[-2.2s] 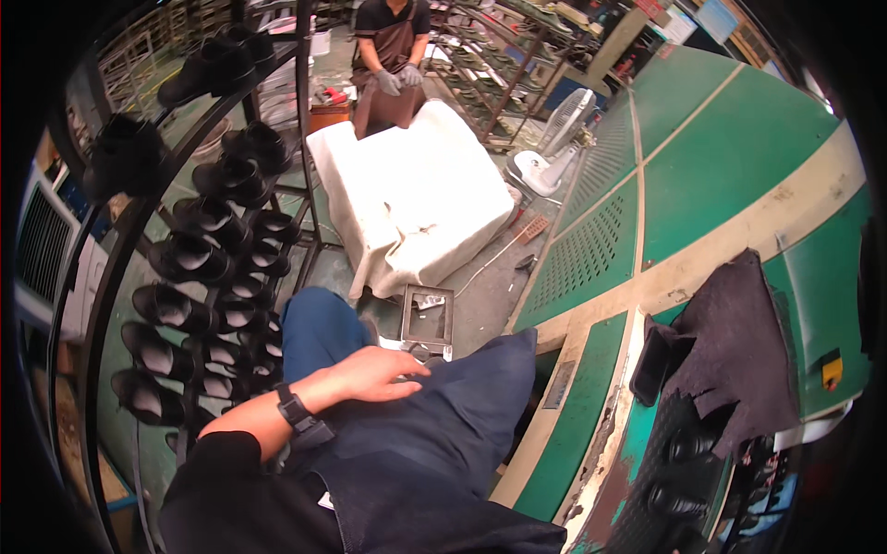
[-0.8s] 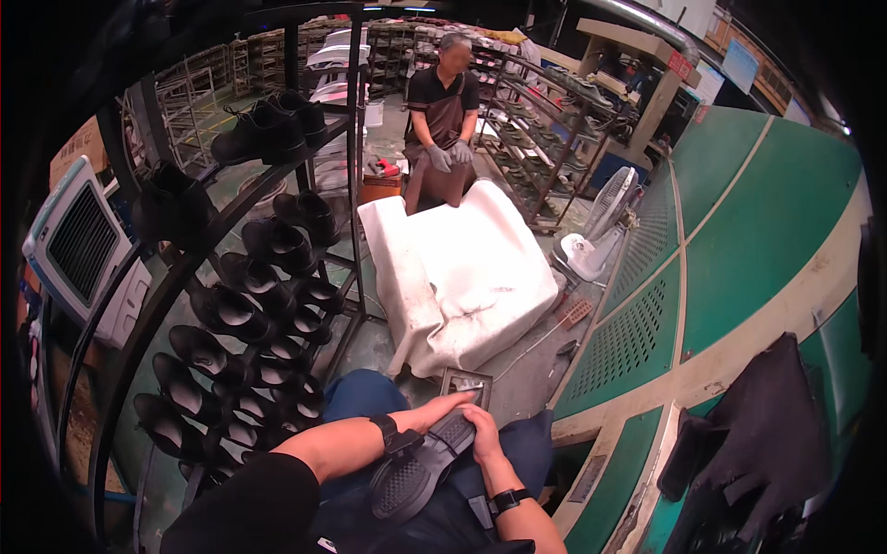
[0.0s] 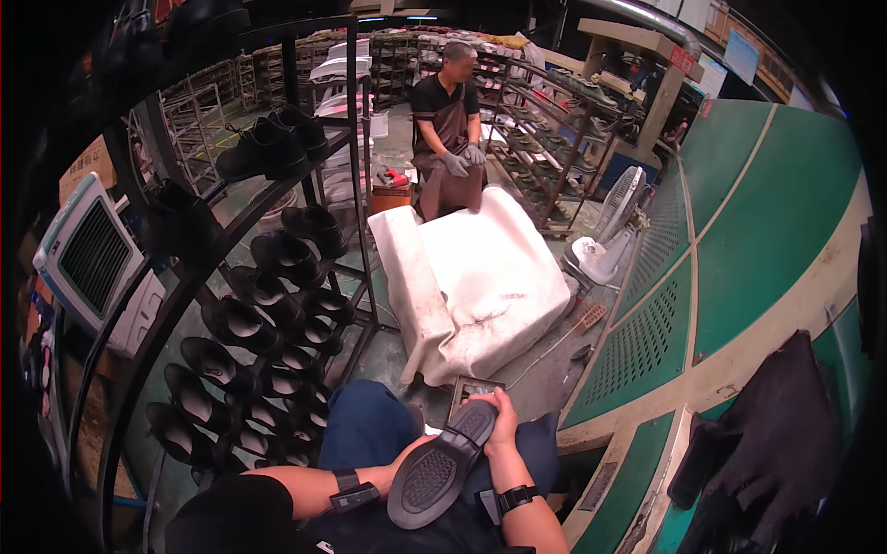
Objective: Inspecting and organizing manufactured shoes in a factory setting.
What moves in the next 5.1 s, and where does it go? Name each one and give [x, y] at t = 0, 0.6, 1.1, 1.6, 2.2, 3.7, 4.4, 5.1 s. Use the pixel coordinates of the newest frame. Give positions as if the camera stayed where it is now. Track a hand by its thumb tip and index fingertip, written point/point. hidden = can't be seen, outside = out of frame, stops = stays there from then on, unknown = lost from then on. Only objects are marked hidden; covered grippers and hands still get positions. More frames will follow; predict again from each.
black leather shoe: [441, 464] [451, 470] [348, 327] [306, 402] [322, 426] hidden [170, 472] [170, 472]
black leather shoe: hidden hidden hidden hidden hidden outside [561, 541] [434, 477]
green shoe last: hidden hidden [511, 402] [413, 159] stops
left hand: [435, 433]/[451, 449] [424, 456]/[455, 470] [322, 425]/[394, 369] [292, 480]/[294, 404] [384, 495]/[360, 469] [396, 429]/[410, 421] [575, 517]/[615, 496] [429, 453]/[439, 441]
right hand: [499, 392]/[474, 399] [506, 396]/[489, 391] [534, 451]/[479, 437] [467, 357]/[445, 360] [382, 433]/[375, 403] unknown

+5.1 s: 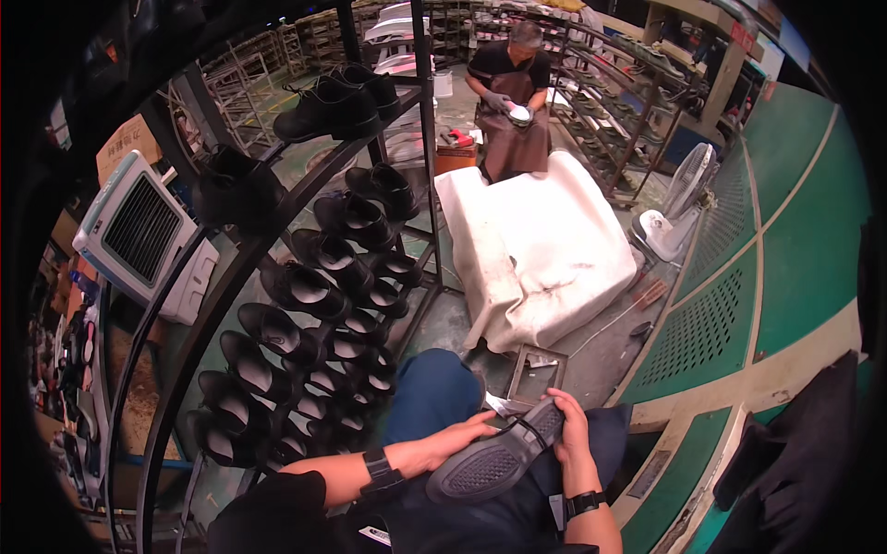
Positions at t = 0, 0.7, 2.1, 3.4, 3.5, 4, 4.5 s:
black leather shoe: [496, 452] [496, 448] [513, 416] [364, 199] [315, 139] hidden hidden
left hand: [496, 427]/[504, 414] [537, 372]/[548, 388] [447, 437]/[493, 390] [481, 386]/[466, 378] [434, 276]/[417, 270] [320, 119]/[304, 110] [379, 254]/[389, 228]
right hand: [561, 401]/[549, 393] [569, 392]/[537, 392] [580, 416]/[550, 417] [466, 270]/[456, 193] [442, 223]/[443, 180] [616, 436]/[615, 404] unknown

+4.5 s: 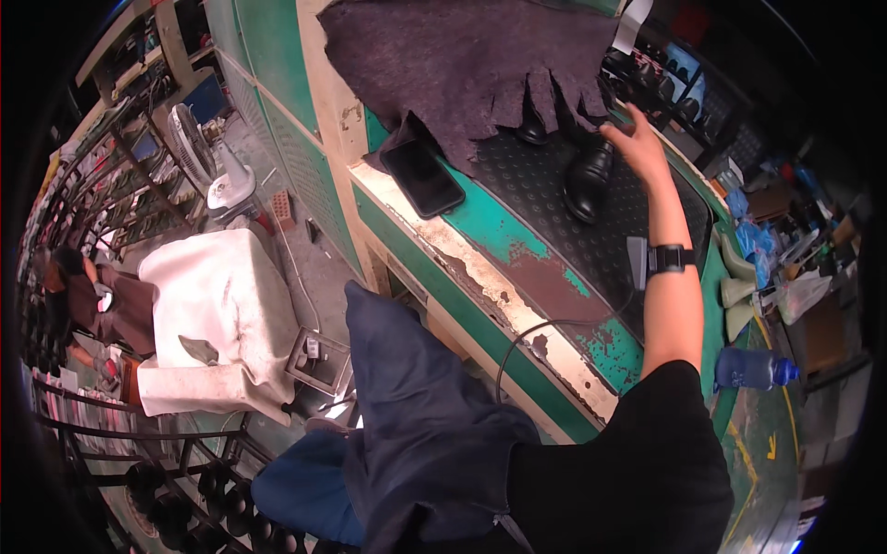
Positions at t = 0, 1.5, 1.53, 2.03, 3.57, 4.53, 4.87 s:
black leather shoe: [592, 173] [345, 454] [344, 455] [344, 441] [318, 435] outside [261, 553]
green shoe last: hidden hidden hidden hidden hidden [263, 421] [169, 393]
left hand: outside/[144, 549] [309, 465]/[315, 445] [304, 461]/[310, 443] [281, 392]/[310, 388] [309, 449]/[317, 434] outside/[230, 540] outside
right hand: [590, 123]/[617, 103] [297, 384]/[295, 391] [295, 387]/[292, 392] [301, 372]/[295, 378] [270, 347]/[270, 376] [302, 408]/[287, 433] [193, 383]/[196, 399]

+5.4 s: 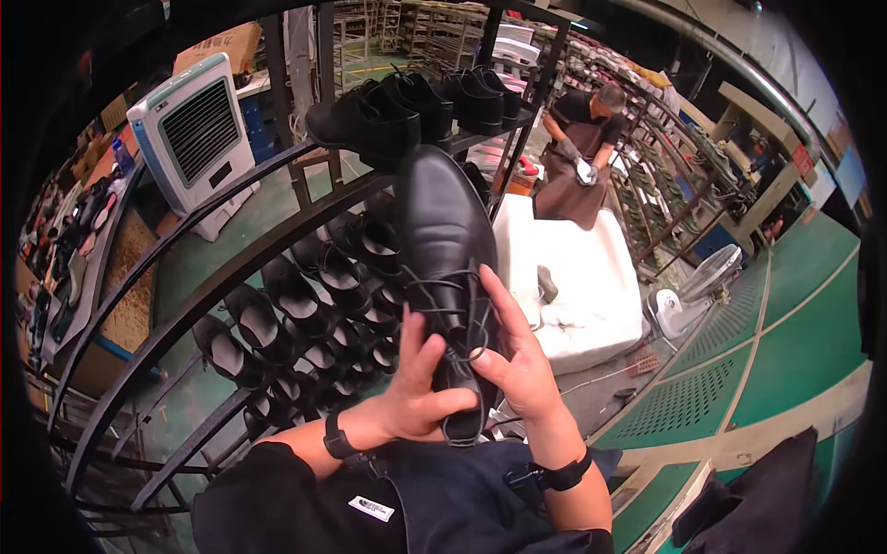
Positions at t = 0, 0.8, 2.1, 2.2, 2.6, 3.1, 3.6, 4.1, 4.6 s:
black leather shoe: [448, 270] hidden [306, 155] stops
left hand: [478, 408]/[471, 389] [450, 362]/[445, 146] [633, 333]/[659, 198] [635, 344]/[661, 207] [483, 327]/[497, 310] [520, 177]/[533, 150] [452, 135]/[455, 101] [453, 132]/[455, 109] [456, 133]/[457, 110]
right hand: [472, 354]/[477, 275] [623, 465]/[612, 448] [588, 497]/[591, 479] [587, 500]/[590, 481] [588, 496]/[591, 475] [590, 497]/[594, 477] [583, 500]/[585, 481] stops

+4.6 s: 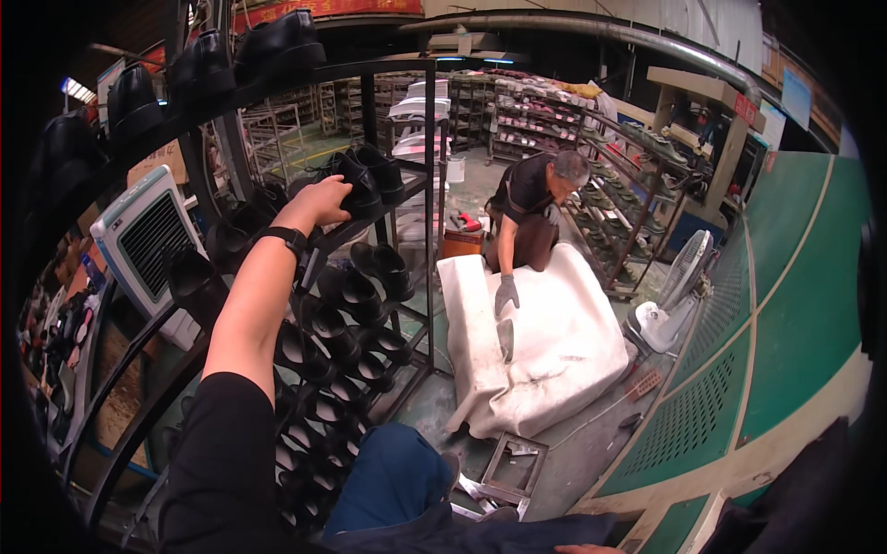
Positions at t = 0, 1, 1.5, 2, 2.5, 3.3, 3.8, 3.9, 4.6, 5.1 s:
right hand: outside/[565, 549] outside/[562, 552] outside/[548, 545] stops

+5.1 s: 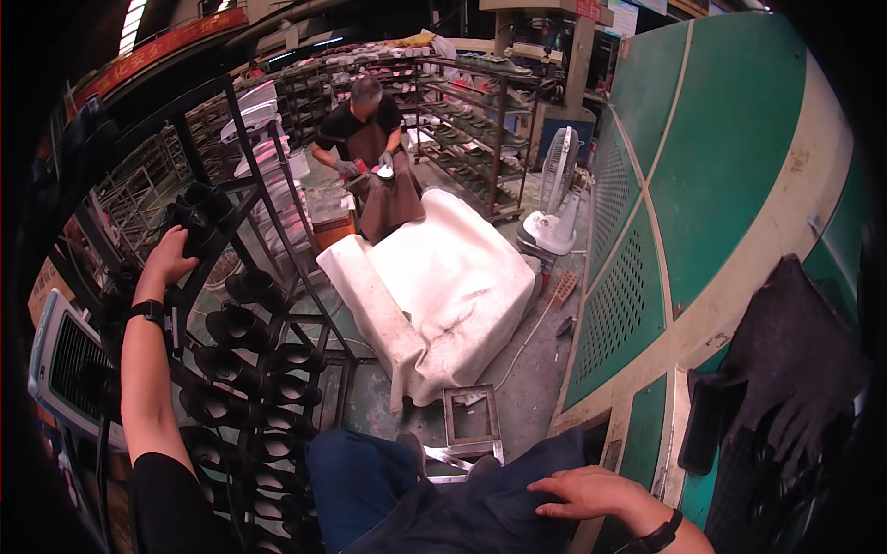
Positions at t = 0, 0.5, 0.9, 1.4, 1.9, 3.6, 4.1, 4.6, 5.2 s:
black leather shoe: [811, 472] [811, 472] [811, 472] [811, 472] [811, 472] [811, 472] [782, 515] outside [446, 513]

